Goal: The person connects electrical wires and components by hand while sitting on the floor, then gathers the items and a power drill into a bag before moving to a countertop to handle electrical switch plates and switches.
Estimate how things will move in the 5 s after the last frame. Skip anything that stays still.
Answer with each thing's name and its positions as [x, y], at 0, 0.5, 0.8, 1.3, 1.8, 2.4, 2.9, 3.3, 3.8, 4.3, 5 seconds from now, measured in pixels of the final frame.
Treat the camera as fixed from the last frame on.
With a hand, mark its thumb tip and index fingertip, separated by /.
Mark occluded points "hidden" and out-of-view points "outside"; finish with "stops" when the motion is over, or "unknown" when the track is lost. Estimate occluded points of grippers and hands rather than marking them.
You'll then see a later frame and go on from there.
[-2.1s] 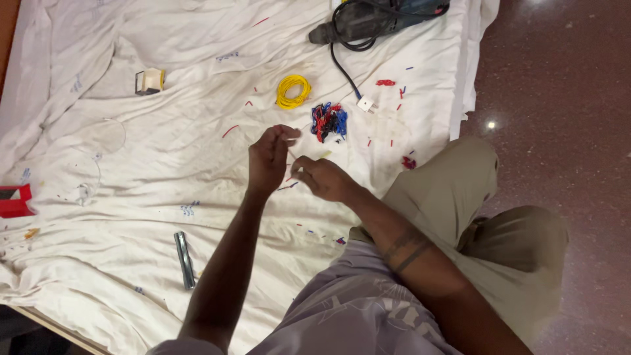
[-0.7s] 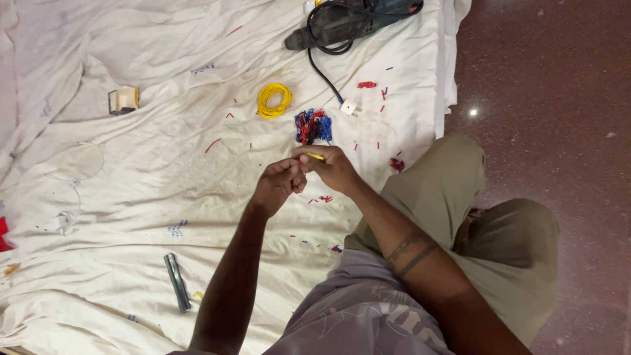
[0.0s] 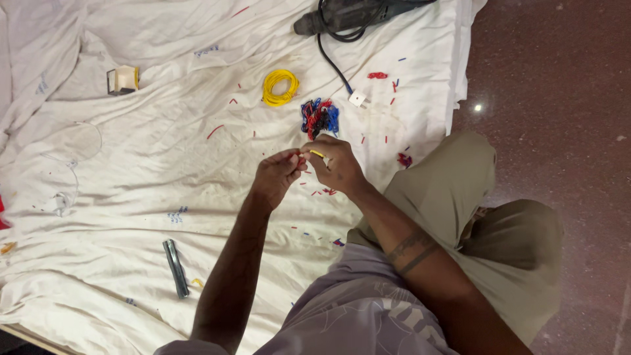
short red wire: [304, 154] [302, 142] [296, 144] [279, 148] [313, 159] [281, 133] [312, 156] [314, 143] [308, 166] [314, 159] [306, 166]
left hand: [294, 157]/[302, 154] [287, 145]/[291, 138] [287, 141]/[294, 144] [284, 168]/[288, 166] [305, 166]/[306, 164] [284, 141]/[291, 127] [306, 154]/[316, 150] [312, 156]/[323, 153] [306, 160]/[315, 154] [314, 170]/[322, 162] [296, 163]/[312, 164]
right hand: [308, 157]/[305, 152] [317, 140]/[315, 136] [312, 149]/[313, 133] [357, 116]/[352, 116] [318, 154]/[315, 148] [322, 160]/[300, 149] [324, 145]/[321, 140] [327, 148]/[316, 138] [310, 163]/[311, 155] [315, 157]/[314, 155] [320, 158]/[310, 154]

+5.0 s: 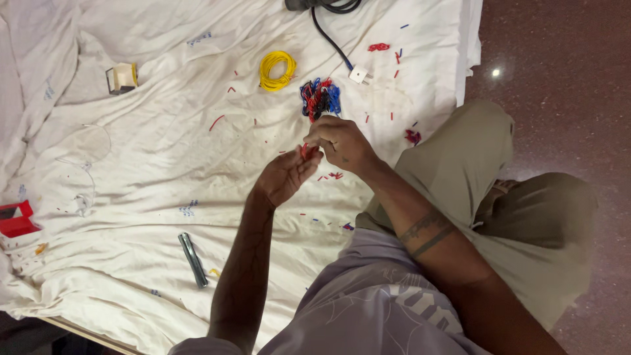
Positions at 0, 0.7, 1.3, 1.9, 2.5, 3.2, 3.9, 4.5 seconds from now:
short red wire: [307, 151] [308, 138] [311, 146] [302, 145] [299, 141] [310, 140] [333, 141] hidden
bunch of red, blue and black wires: [320, 98] [320, 98] [320, 98] [320, 98] [320, 98] [320, 98] [320, 98] [327, 80]
left hand: [296, 148]/[313, 149] [298, 138]/[301, 131] [288, 144]/[300, 139] [295, 142]/[299, 138] [288, 138]/[293, 136] [296, 137]/[303, 137] [321, 141]/[324, 136] [343, 80]/[309, 75]
right hand: [319, 142]/[308, 138] [315, 132]/[314, 128] [314, 135]/[315, 155] [307, 151]/[314, 143] [300, 151]/[298, 118] [312, 151]/[313, 125] [333, 132]/[339, 149] [384, 65]/[387, 46]

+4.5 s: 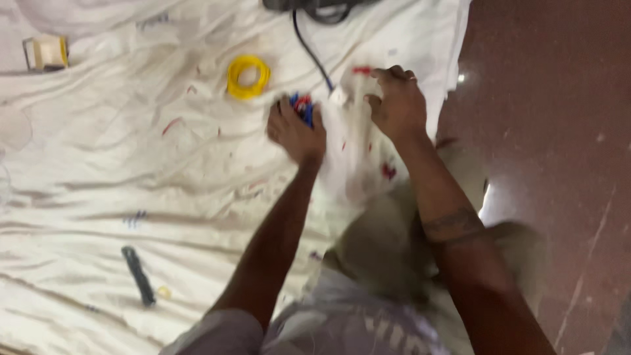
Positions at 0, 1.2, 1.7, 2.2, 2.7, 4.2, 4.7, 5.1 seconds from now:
bunch of red, blue and black wires: [302, 108] [257, 135] [274, 190] [313, 213] [332, 231] outside outside outside
small red wire bundle: [364, 71] [369, 90] [360, 73] hidden hidden hidden hidden hidden
small red and black wire bundles: hidden hidden [297, 166] [297, 166] [289, 179] outside hidden hidden
left hand: [319, 108]/[281, 97] [245, 133]/[244, 132] [261, 211]/[269, 187] [315, 205]/[310, 205] [334, 219]/[324, 211] outside/[305, 20] outside outside
right hand: [364, 102]/[370, 82] [365, 86]/[362, 87] [352, 73]/[348, 80] [304, 163]/[294, 146] [295, 174]/[273, 178] outside outside outside

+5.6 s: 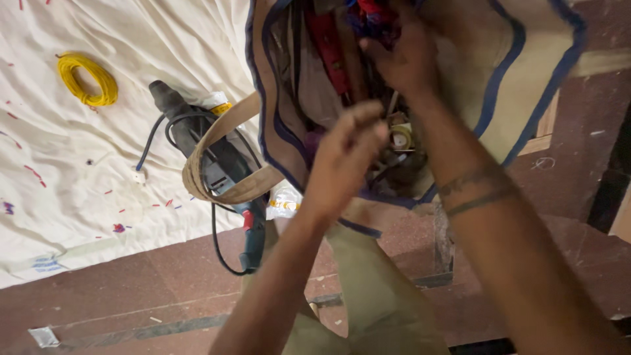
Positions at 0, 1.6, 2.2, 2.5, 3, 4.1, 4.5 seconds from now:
yellow wire coil: [87, 80] [96, 97] [301, 184] [388, 57] [383, 51] stops
clear packet with yellow label: [284, 201] [284, 201] [284, 201] [284, 201] [284, 201] [284, 201] [253, 207]
beige tote bag with blue trim: [404, 99] [404, 99] [404, 99] [404, 99] [383, 116] [374, 135] [395, 125]
left hand: [383, 131]/[380, 106] [124, 110]/[99, 99] [314, 218]/[321, 207] [402, 231]/[402, 175] [398, 241]/[391, 227] [287, 227]/[283, 220] [302, 208]/[272, 187]
right hand: [369, 44]/[392, 7] [356, 35]/[367, 10] [378, 154]/[356, 120] [402, 44]/[404, 21] [359, 156]/[378, 154] [369, 182]/[363, 163] [383, 272]/[377, 265]

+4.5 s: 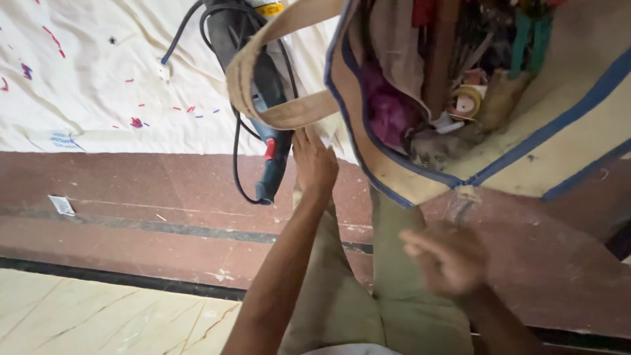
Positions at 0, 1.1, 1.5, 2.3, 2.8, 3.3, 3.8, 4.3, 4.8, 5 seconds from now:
corded power drill: [254, 84] [254, 84] [254, 84] [254, 84] [265, 99] [241, 206] [491, 179] [503, 43] [543, 37] [572, 31]
clear packet with yellow label: [279, 138] [182, 128] [185, 73] stops
clear packet with yellow label: [269, 9] [269, 9] [280, 30] [163, 99] stops
open white box: hidden hidden hidden hidden hidden hidden hidden [617, 141] [617, 141] outside
left hand: [334, 149]/[309, 117] [156, 139]/[155, 135] [185, 152]/[180, 135] [246, 139]/[238, 130] [220, 90]/[254, 93] [225, 151]/[286, 143] [446, 176]/[505, 170] outside [525, 106]/[468, 56] [596, 152]/[510, 88]
right hand: [413, 241]/[409, 233] [288, 46]/[300, 35] [267, 60]/[282, 61] [235, 231]/[239, 176] [224, 239]/[258, 214] [277, 329]/[306, 304] outside [481, 198]/[524, 176] outside [553, 128]/[600, 117]

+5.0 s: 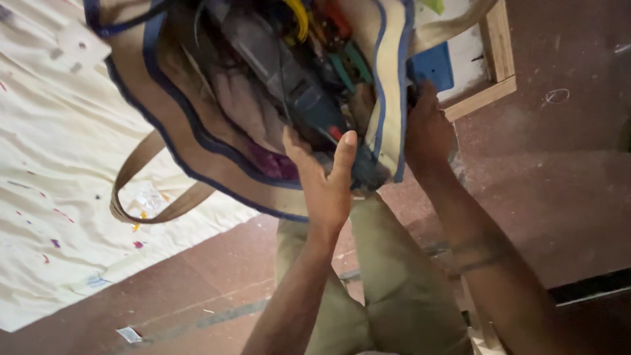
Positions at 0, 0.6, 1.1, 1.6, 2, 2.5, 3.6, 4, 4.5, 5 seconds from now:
corded power drill: [286, 79] [270, 103] [282, 105] [280, 101] [276, 92] [277, 96] [263, 94] stops
beige tote bag with blue trim: [261, 99] [259, 124] [271, 120] [263, 110] [273, 108] [260, 108] [282, 84] [294, 61] stops
open white box: [419, 109] [440, 123] [347, 120] [353, 130] [353, 130] [353, 130] [353, 130] [353, 130] hidden hidden
blue plastic box: [432, 67] hidden hidden [451, 64] [560, 61] [318, 55] [328, 41] stops
green plastic bag: [430, 6] hidden hidden hidden hidden hidden [619, 51] outside outside outside
left hand: [350, 139]/[293, 121] [299, 192]/[318, 193] [332, 192]/[341, 190] [338, 182]/[343, 186] [342, 180]/[344, 185] [336, 188]/[343, 194] [304, 216]/[318, 202] outside/[346, 321] outside outside
right hand: [400, 109]/[424, 85] [437, 155]/[484, 106] [348, 144]/[342, 100] [434, 54]/[468, 37] [484, 118]/[571, 69] [309, 84]/[316, 11] [590, 32]/outside outside outside outside

